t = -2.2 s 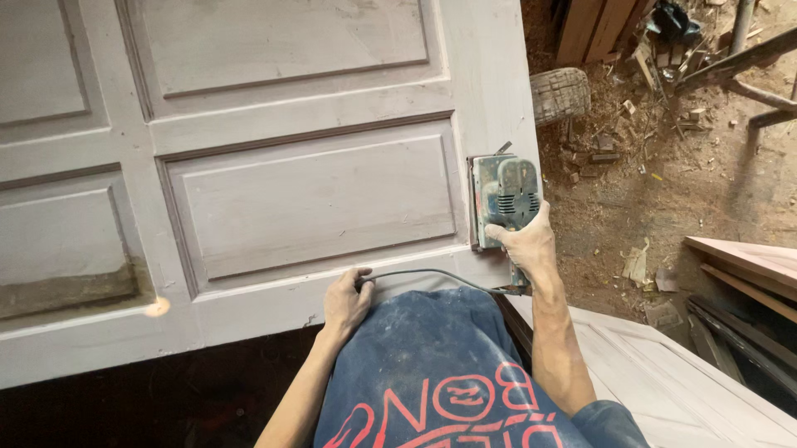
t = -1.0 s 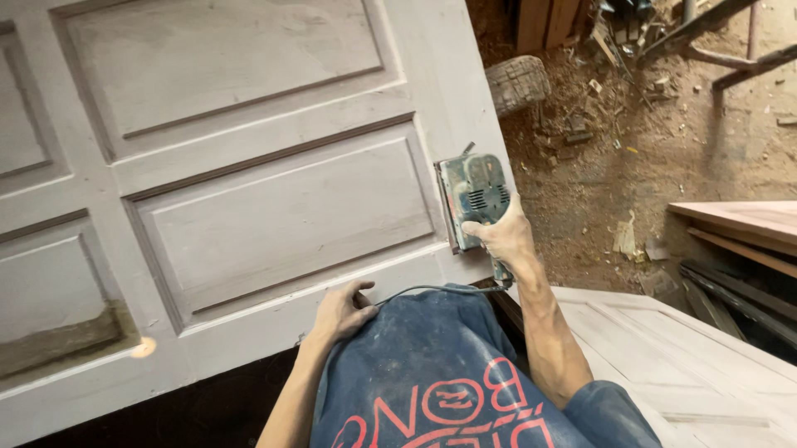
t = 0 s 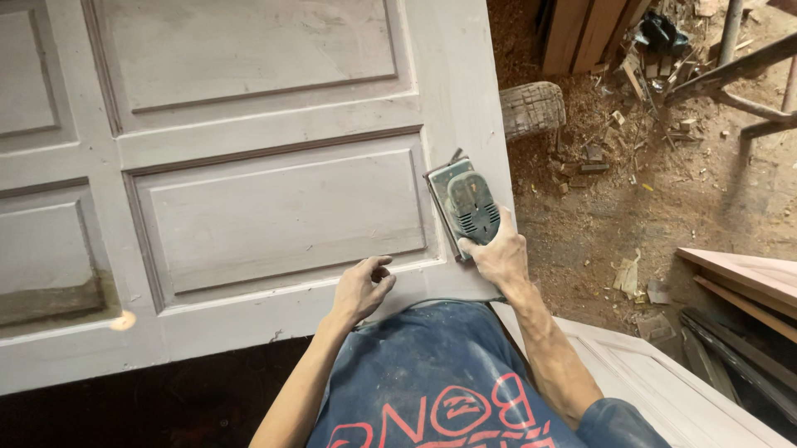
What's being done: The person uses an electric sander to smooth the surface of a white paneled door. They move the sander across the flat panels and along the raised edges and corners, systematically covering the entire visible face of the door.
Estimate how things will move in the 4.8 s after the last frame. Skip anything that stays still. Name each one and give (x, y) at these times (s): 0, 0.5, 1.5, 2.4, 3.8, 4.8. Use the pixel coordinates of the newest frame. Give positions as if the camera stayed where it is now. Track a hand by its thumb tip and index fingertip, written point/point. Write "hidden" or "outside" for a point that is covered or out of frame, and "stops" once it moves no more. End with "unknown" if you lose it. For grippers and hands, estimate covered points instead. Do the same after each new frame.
green electric sander: (466, 208) (481, 118) (498, 49) outside outside outside
left hand: (391, 277)/(388, 258) (376, 160)/(367, 160) (386, 144)/(378, 146) (419, 84)/(400, 69) (423, 88)/(405, 75) (419, 104)/(397, 88)
right hand: (464, 243)/(495, 204) (472, 141)/(509, 112) (491, 67)/(526, 30) outside outside outside

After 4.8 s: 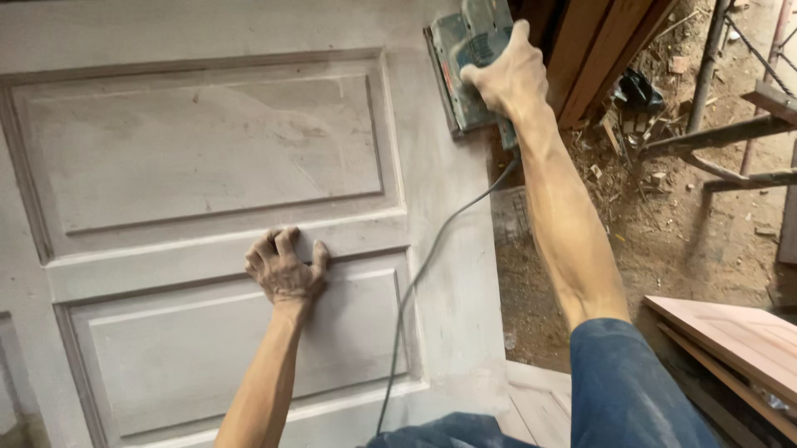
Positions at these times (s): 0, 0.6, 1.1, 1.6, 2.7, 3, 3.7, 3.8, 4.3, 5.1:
green electric sander: (476, 68) (421, 24) (437, 54) (450, 131) (412, 258) (389, 181) (462, 340) (467, 364) (472, 256) (475, 401)
left hand: (319, 246)/(292, 231) (322, 242)/(297, 227) (325, 247)/(297, 231) (350, 350)/(344, 326) (409, 277)/(397, 221) (390, 200)/(368, 162) (459, 341)/(442, 330) (462, 364)/(451, 354) (483, 272)/(445, 253) (478, 411)/(461, 399)
right hand: (471, 73)/(513, 36) (411, 11)/outside (439, 30)/outside (435, 89)/(477, 70) (415, 239)/(432, 241) (388, 157)/(409, 168) (469, 321)/(483, 321) (475, 346)/(487, 344) (484, 226)/(492, 234) (487, 388)/(496, 387)

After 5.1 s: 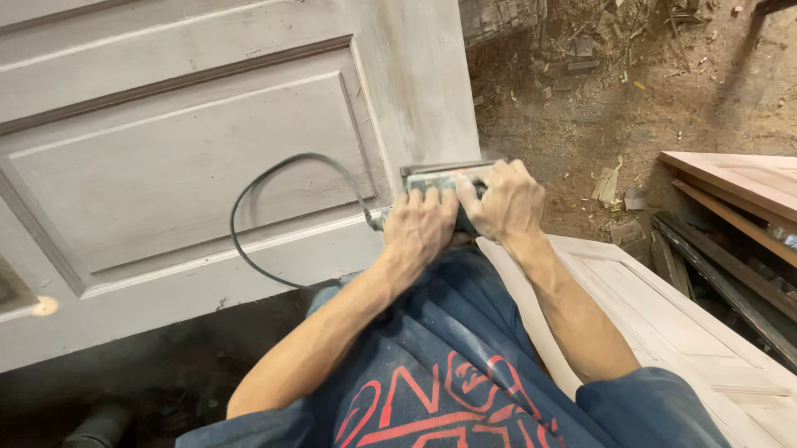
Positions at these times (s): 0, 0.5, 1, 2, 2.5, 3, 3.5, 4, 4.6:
green electric sander: (453, 197) (439, 163) (431, 146) (382, 74) (422, 149) (527, 205) (573, 210) (523, 218) (555, 198)
left hand: (458, 211)/(439, 197) (453, 192)/(432, 140) (437, 162)/(416, 139) (405, 119)/(374, 110) (478, 201)/(462, 179) (524, 227)/(513, 191) (611, 209)/(630, 185) (539, 222)/(556, 199) (515, 197)/(513, 168)
right hand: (465, 175)/(479, 180) (455, 133)/(472, 149) (443, 113)/(460, 129) (377, 45)/(386, 17) (417, 166)/(448, 88) (509, 210)/(561, 170) (565, 220)/(606, 198) (507, 235)/(546, 203) (544, 204)/(610, 164)

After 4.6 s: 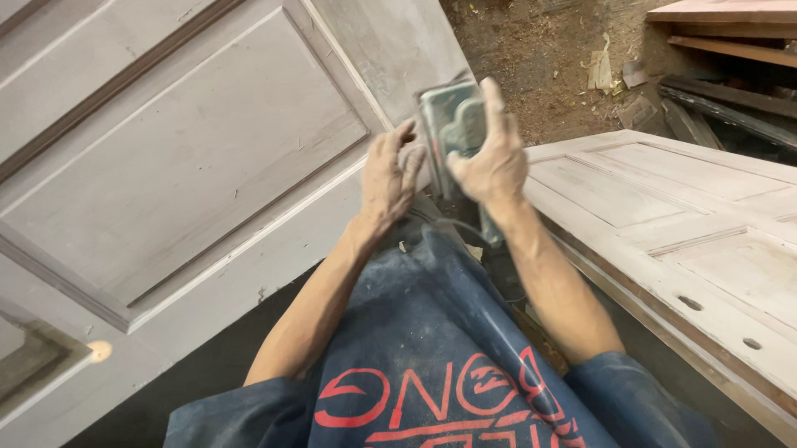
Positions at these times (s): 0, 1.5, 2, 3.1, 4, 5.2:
green electric sander: (458, 137) (486, 109) (475, 105) outside outside outside
left hand: (417, 153)/(405, 124) (366, 172)/(359, 156) (356, 173)/(348, 157) (252, 77)/(225, 58) (248, 81)/(225, 62) (278, 1)/outside
right hand: (453, 148)/(493, 81) (483, 104)/(547, 43) (472, 102)/(525, 36) outside outside outside

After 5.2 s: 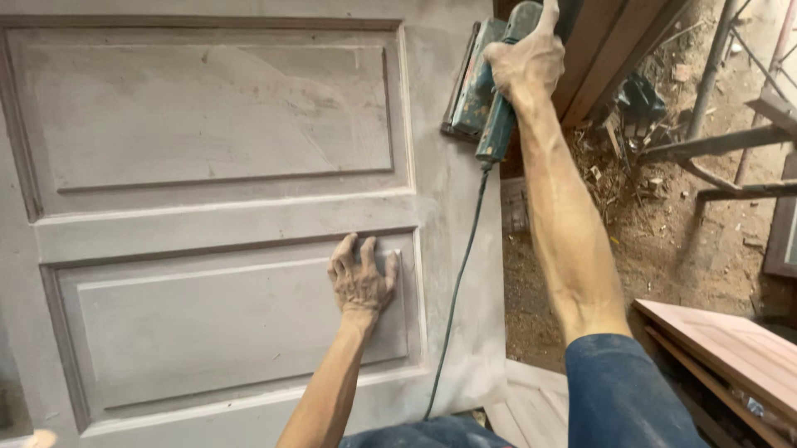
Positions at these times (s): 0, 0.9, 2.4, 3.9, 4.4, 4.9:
green electric sander: (492, 81) (471, 4) (434, 204) outside outside outside
left hand: (393, 258)/(371, 240) (386, 257)/(369, 239) (430, 383)/(413, 349) outside outside outside
right hand: (497, 55)/(551, 4) outside (430, 187)/(481, 131) outside/(495, 445) outside outside

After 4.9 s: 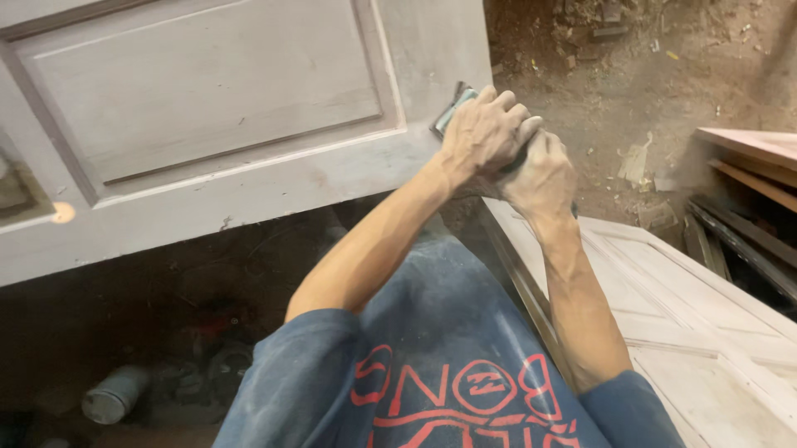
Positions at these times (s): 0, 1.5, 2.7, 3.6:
green electric sander: (488, 139) (458, 124) (500, 106) (517, 79)
left hand: (538, 125)/(527, 117) (458, 135)/(446, 96) (497, 125)/(497, 76) (512, 97)/(515, 51)
right hand: (489, 166)/(529, 127) (494, 126)/(491, 100) (524, 123)/(537, 105) (545, 93)/(551, 66)

